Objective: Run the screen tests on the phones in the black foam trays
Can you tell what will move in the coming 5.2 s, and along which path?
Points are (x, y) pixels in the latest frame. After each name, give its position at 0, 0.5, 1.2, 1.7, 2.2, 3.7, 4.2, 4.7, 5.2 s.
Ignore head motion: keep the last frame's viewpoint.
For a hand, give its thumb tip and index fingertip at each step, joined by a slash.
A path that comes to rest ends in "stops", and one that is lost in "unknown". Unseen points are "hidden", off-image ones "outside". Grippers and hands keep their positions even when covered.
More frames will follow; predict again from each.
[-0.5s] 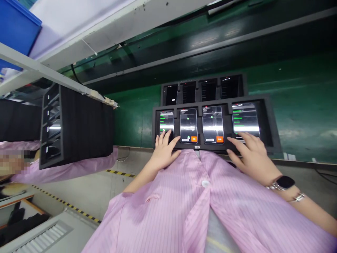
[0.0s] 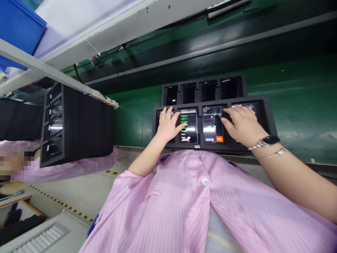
left hand: (185, 125)/(181, 115) (171, 128)/(166, 119) (164, 129)/(156, 121) (164, 130)/(155, 121) (165, 130)/(155, 121) (189, 135)/(181, 120) (188, 135)/(183, 123) (167, 132)/(160, 122) (167, 132)/(160, 123)
right hand: (223, 120)/(222, 112) (220, 115)/(219, 108) (213, 114)/(212, 109) (223, 108)/(219, 106) (237, 123)/(235, 114) (210, 134)/(215, 120) (207, 134)/(213, 120) (240, 134)/(253, 118) (239, 133)/(259, 116)

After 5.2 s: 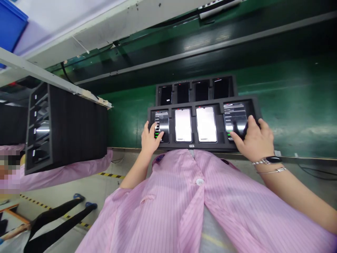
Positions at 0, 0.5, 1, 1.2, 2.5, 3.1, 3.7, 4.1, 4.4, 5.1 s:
black foam tray: (200, 125) (200, 125) (200, 125) (200, 125) (199, 125) (201, 124) (194, 91) stops
blue smartphone: (162, 126) (162, 126) (162, 126) (162, 126) (162, 126) (161, 126) (164, 93) stops
blue smartphone: (236, 122) (236, 122) (236, 122) (236, 122) (236, 122) (239, 121) (220, 87) stops
blue smartphone: (206, 124) (206, 124) (206, 124) (206, 124) (206, 124) (206, 124) (198, 90) stops
left hand: (162, 132)/(155, 123) (161, 131)/(153, 122) (176, 141)/(170, 129) (187, 145)/(186, 133) (167, 143)/(164, 134) (148, 134)/(148, 132) (157, 107)/(155, 102) (167, 128)/(166, 119) (166, 126)/(166, 118) (188, 125)/(193, 116)
right hand: (231, 131)/(249, 115) (231, 129)/(240, 119) (217, 140)/(226, 126) (210, 144)/(216, 130) (237, 143)/(252, 128) (267, 133)/(263, 131) (244, 95)/(248, 91) (226, 133)/(238, 120) (223, 132)/(235, 122) (222, 133)/(233, 124)

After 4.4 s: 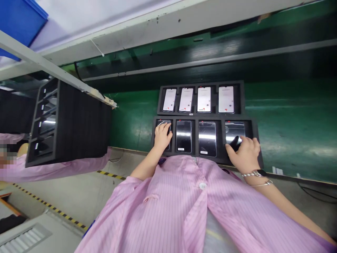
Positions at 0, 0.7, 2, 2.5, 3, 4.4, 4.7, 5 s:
left hand: (169, 132)/(170, 124) (191, 133)/(198, 125) (243, 179)/(259, 170) (210, 158)/(213, 143) (180, 153)/(180, 145) (181, 138)/(179, 127) (182, 160)/(172, 165) (179, 153)/(178, 143)
right hand: (227, 145)/(239, 136) (226, 145)/(237, 137) (212, 149)/(209, 138) (201, 150)/(198, 139) (209, 157)/(209, 147) (209, 140)/(214, 130) (219, 166)/(219, 159) (215, 159)/(215, 148)

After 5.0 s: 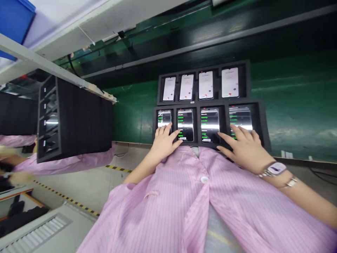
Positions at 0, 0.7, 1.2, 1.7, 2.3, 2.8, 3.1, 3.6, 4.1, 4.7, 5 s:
left hand: (182, 142)/(179, 132) (186, 128)/(180, 115) (183, 135)/(181, 127) (186, 144)/(188, 137) (186, 144)/(187, 138) (186, 143)/(187, 138) (186, 143)/(187, 138) (186, 143)/(187, 137) (189, 136)/(186, 125) (165, 134)/(156, 124) (165, 134)/(157, 125)
right hand: (219, 146)/(218, 135) (210, 132)/(213, 118) (208, 138)/(210, 126) (207, 145)/(205, 137) (207, 144)/(205, 138) (207, 144)/(205, 138) (207, 144)/(206, 138) (207, 144)/(206, 138) (206, 144)/(206, 130) (238, 141)/(247, 129) (235, 141)/(244, 129)

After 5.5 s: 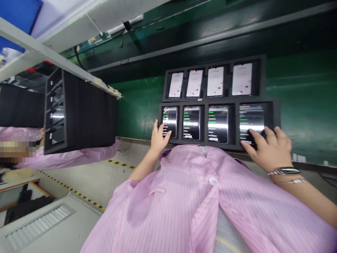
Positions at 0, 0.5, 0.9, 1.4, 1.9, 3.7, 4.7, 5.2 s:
blue smartphone: (176, 84) (176, 84) (176, 84) (176, 84) (176, 84) (177, 86) (95, 76) (140, 91)
left hand: (170, 133)/(164, 124) (175, 144)/(173, 133) (175, 143)/(172, 133) (175, 143)/(172, 133) (174, 143)/(172, 133) (176, 84)/(171, 88) (137, 97)/(124, 75) unknown
right hand: (243, 141)/(251, 130) (237, 149)/(241, 137) (236, 148)/(242, 137) (236, 148)/(241, 137) (236, 148)/(242, 137) (241, 73)/(247, 73) unknown

